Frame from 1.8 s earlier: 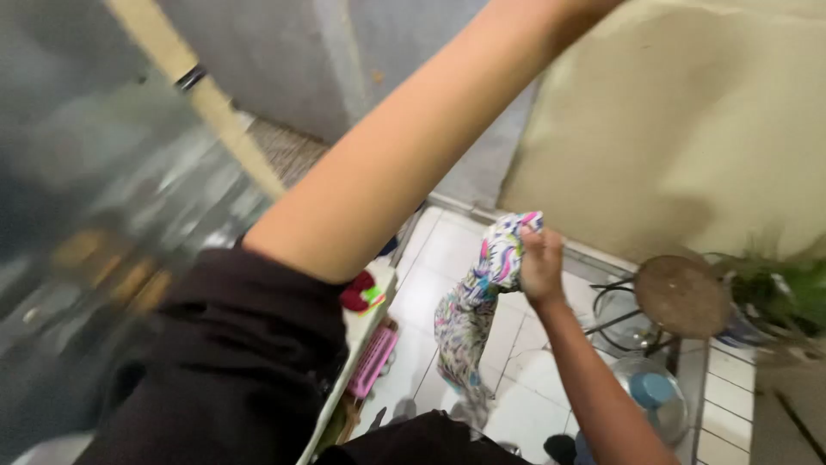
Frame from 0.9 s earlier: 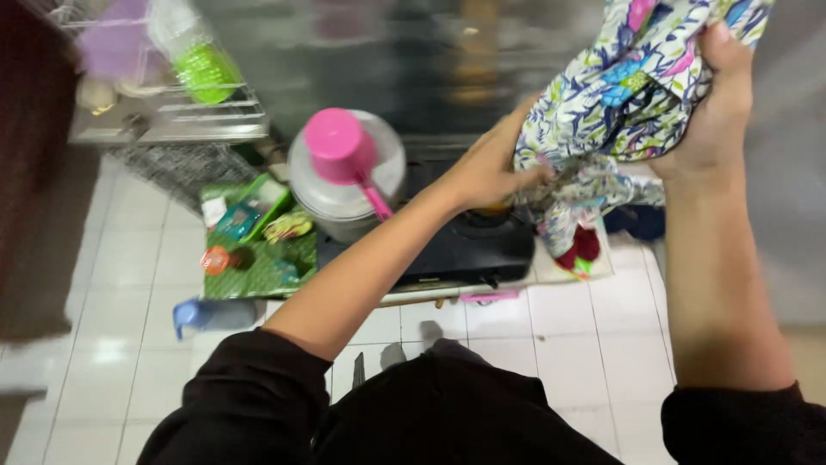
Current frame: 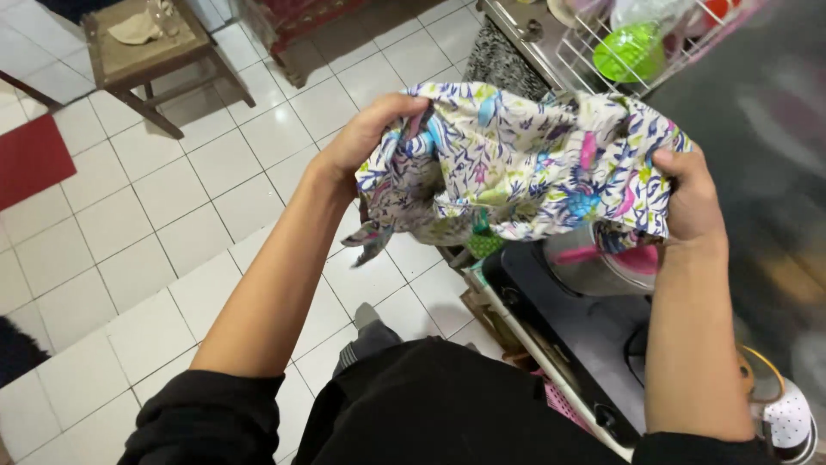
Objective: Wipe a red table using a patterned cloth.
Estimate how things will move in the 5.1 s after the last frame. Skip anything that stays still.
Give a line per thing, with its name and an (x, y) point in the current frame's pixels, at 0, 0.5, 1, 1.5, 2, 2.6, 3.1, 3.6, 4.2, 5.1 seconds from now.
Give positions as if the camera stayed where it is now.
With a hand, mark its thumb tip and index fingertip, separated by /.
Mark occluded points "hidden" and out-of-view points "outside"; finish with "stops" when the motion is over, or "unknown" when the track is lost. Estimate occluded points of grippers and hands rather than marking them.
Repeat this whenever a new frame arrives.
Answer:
multicolored floral patterned cloth: (516, 165) (349, 67) outside outside outside outside outside outside outside outside
left hand: (419, 103)/(409, 134) (239, 18)/(240, 53) outside outside outside outside outside outside outside outside
right hand: (661, 153)/(630, 134) (483, 14)/(456, 8) outside outside outside outside outside outside outside outside

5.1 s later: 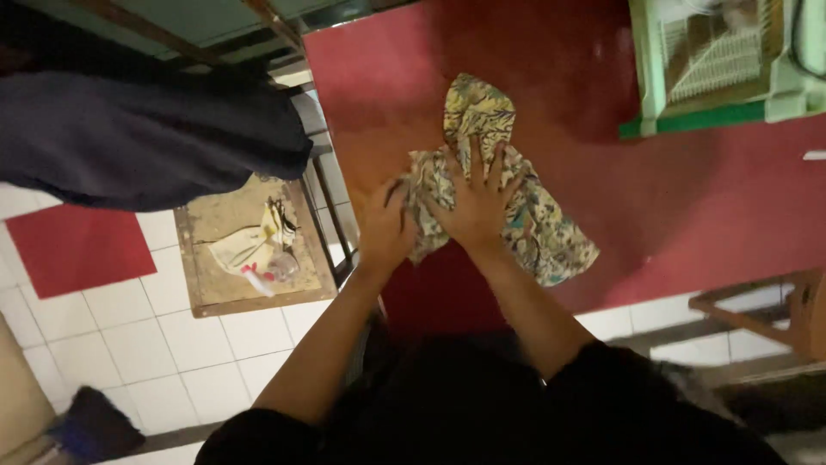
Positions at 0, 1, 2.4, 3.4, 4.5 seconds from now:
multicolored floral patterned cloth: (501, 187) (419, 211) (677, 253) (571, 272) (425, 53)
left hand: (412, 212)/(411, 188) (343, 155)/(345, 128) (485, 339)/(488, 299) (411, 260)/(411, 222) (323, 112)/(306, 64)
right hand: (422, 200)/(442, 149) (378, 244)/(380, 205) (608, 279)/(634, 255) (513, 298)/(539, 280) (397, 45)/(403, 22)

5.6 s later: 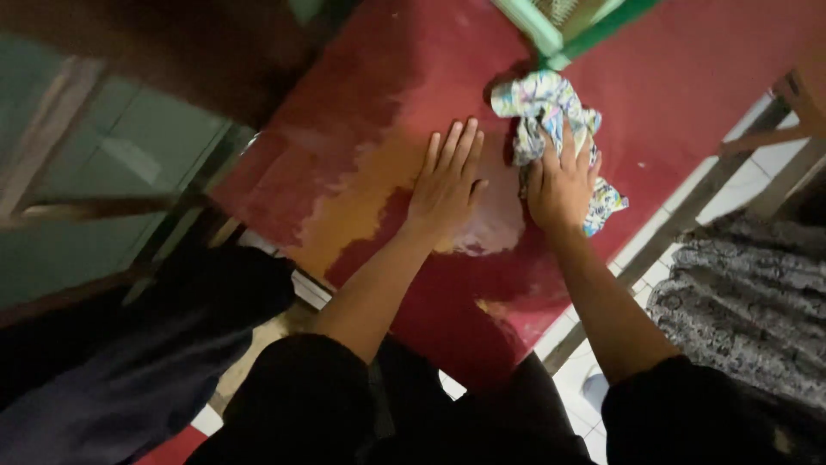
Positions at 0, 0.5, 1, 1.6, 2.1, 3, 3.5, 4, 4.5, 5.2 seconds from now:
multicolored floral patterned cloth: (552, 132) (617, 148) (677, 141) (714, 80) outside outside outside (637, 103) (665, 106) (756, 30)
left hand: (485, 180)/(476, 131) (603, 211)/(584, 173) (645, 227)/(635, 182) (679, 120)/(651, 93) (771, 32)/outside (801, 32)/(769, 8) (688, 109)/(644, 103) (592, 194)/(554, 178) (661, 157)/(627, 132) (748, 117)/(724, 74)
right hand: (536, 162)/(542, 126) (621, 208)/(620, 177) (677, 199)/(680, 167) (741, 117)/(735, 96) outside outside outside (628, 153)/(608, 128) (693, 146)/(676, 129) (788, 74)/(767, 33)

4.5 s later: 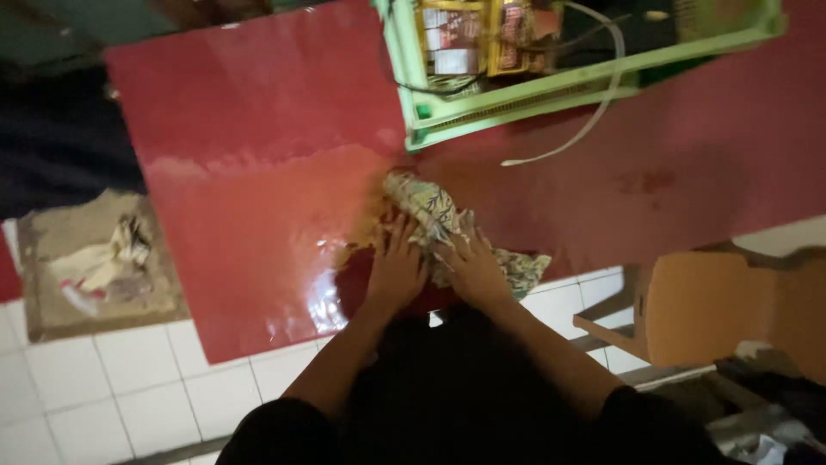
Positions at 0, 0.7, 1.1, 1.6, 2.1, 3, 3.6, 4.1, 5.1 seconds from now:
multicolored floral patterned cloth: (445, 226) (551, 227) (687, 202) outside outside (736, 141) (684, 130) outside outside
left hand: (430, 262)/(421, 229) (501, 278)/(502, 236) (627, 262)/(625, 222) (687, 229)/(700, 189) (732, 193)/(741, 148) (665, 207)/(650, 169) (642, 194)/(633, 154) (711, 151)/(704, 108) (712, 35)/(687, 9)
right hand: (447, 268)/(440, 246) (554, 272)/(554, 233) (669, 249)/(677, 225) (794, 218)/(813, 183) outside (741, 196)/(738, 166) (692, 184)/(700, 156) outside (738, 29)/(731, 7)

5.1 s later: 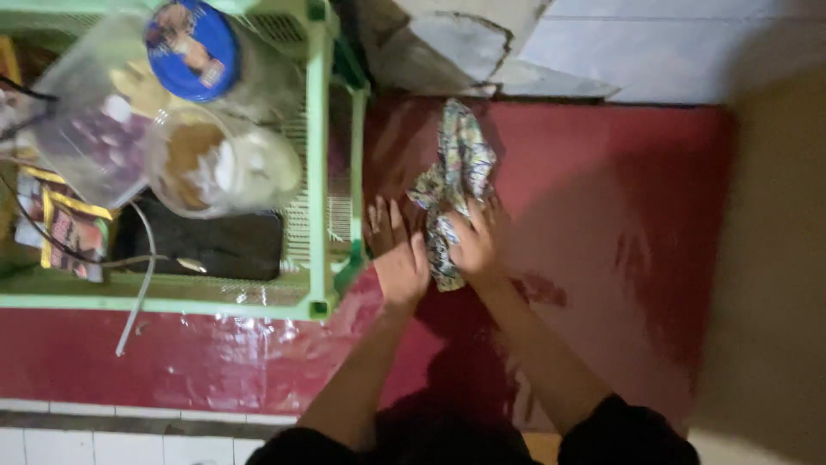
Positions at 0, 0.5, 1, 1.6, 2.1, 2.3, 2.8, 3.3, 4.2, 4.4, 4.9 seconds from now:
multicolored floral patterned cloth: (454, 187) (419, 129) (651, 178) (708, 243) (605, 323) (673, 355) (347, 397) (312, 368) outside outside outside
left hand: (418, 232)/(392, 200) (405, 230)/(382, 199) (481, 234)/(465, 194) (535, 303)/(533, 259) (514, 390)/(533, 356) (443, 396)/(457, 358) (280, 440)/(262, 403) (164, 433)/(135, 398) outside outside outside
right hand: (457, 230)/(450, 206) (416, 169)/(413, 150) (633, 230)/(633, 190) (676, 285)/(695, 262) (574, 364)/(603, 341) (617, 373)/(646, 358) (341, 437)/(350, 400) (299, 398)/(315, 370) outside outside outside

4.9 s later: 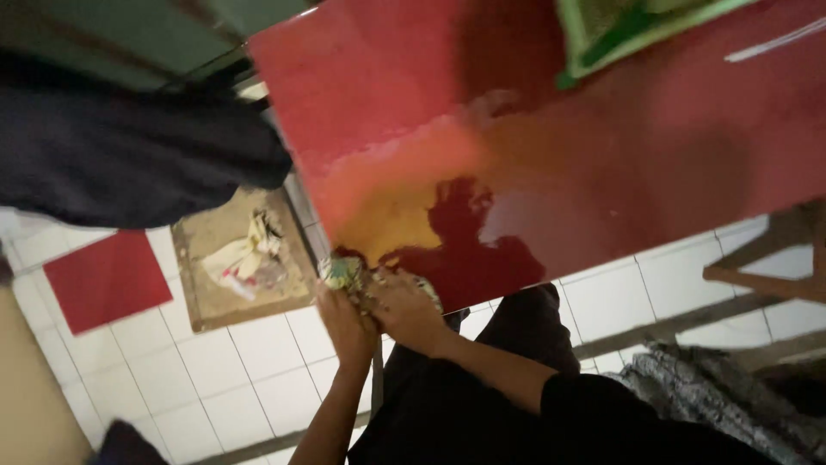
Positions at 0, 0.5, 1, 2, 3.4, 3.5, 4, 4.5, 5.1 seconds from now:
multicolored floral patterned cloth: (361, 282) (594, 192) (768, 136) outside (616, 128) (585, 132) (380, 202) (298, 226) (291, 158)
left hand: (363, 303)/(340, 277) (577, 214)/(575, 177) (777, 152)/(786, 109) outside (532, 251)/(493, 227) (501, 250)/(461, 227) (377, 269)/(343, 248) (293, 257)/(291, 238) (287, 177)/(276, 154)
right hand: (377, 314)/(363, 291) (586, 244)/(585, 223) (757, 189)/(770, 157) outside (604, 152)/(605, 121) (567, 164)/(565, 132) (390, 238)/(378, 210) (310, 259)/(300, 235) (294, 201)/(284, 163)

